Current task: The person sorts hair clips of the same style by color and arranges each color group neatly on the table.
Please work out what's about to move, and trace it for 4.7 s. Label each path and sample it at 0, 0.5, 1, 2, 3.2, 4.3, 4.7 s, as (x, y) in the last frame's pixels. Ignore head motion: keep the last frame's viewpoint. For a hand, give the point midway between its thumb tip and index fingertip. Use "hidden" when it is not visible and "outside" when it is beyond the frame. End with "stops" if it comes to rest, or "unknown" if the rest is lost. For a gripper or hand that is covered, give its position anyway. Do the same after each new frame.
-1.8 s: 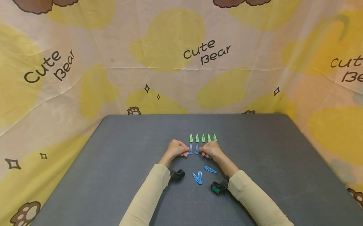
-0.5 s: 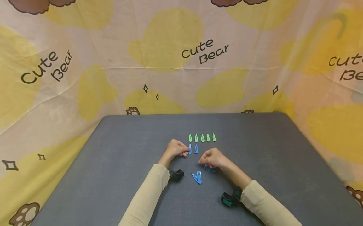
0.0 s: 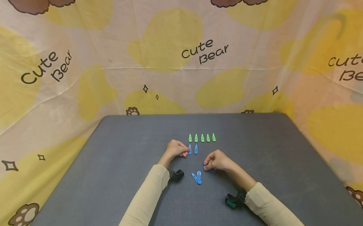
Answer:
blue snap hair clip: (210, 169) (210, 170) (210, 171) (207, 164) (208, 150) (204, 147) (203, 148)
right hand: (203, 168) (204, 169) (203, 169) (206, 161) (208, 153) (202, 151) (202, 152)

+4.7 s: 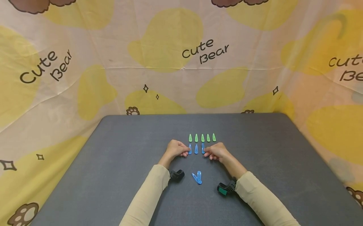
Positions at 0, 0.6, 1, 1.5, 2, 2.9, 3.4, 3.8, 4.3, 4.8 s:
right hand: (202, 153) (203, 153) (204, 153) (204, 153) (204, 153) (202, 164) (199, 170) (198, 173) stops

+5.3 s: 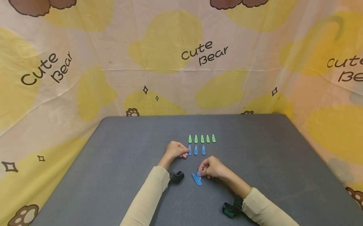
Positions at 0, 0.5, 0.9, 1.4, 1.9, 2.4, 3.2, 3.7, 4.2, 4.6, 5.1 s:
blue snap hair clip: (199, 176) (200, 176) (200, 174) (200, 172) (202, 168) (202, 166) (206, 161) (204, 157) (207, 154) (208, 152) (208, 150)
right hand: (197, 175) (198, 173) (199, 170) (200, 169) (202, 166) (203, 166) (205, 162) (205, 161) (206, 158) (207, 155) (208, 154)

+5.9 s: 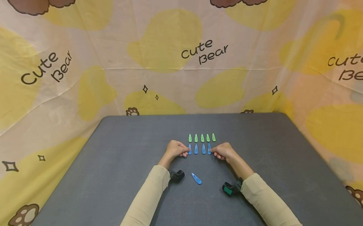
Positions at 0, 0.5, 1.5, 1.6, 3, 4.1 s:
right hand: (211, 153) (211, 153) (212, 153) (211, 153) (208, 161) (200, 174)

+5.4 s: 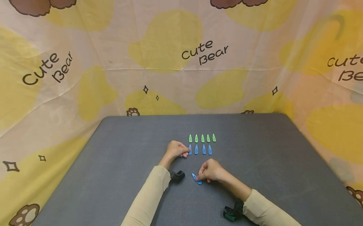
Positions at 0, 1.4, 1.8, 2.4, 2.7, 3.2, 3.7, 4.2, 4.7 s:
blue snap hair clip: (197, 179) (197, 179) (197, 178) (199, 174) (200, 171) (204, 167) (209, 162) (213, 159) (215, 155)
right hand: (196, 179) (196, 180) (196, 179) (197, 175) (199, 173) (204, 168) (208, 163) (211, 160) (214, 157)

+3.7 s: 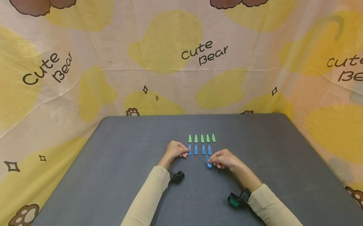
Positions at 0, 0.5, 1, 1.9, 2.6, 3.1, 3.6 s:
blue snap hair clip: (209, 162) (212, 159) (214, 156) (217, 151) stops
right hand: (207, 163) (211, 160) (213, 157) (216, 153) stops

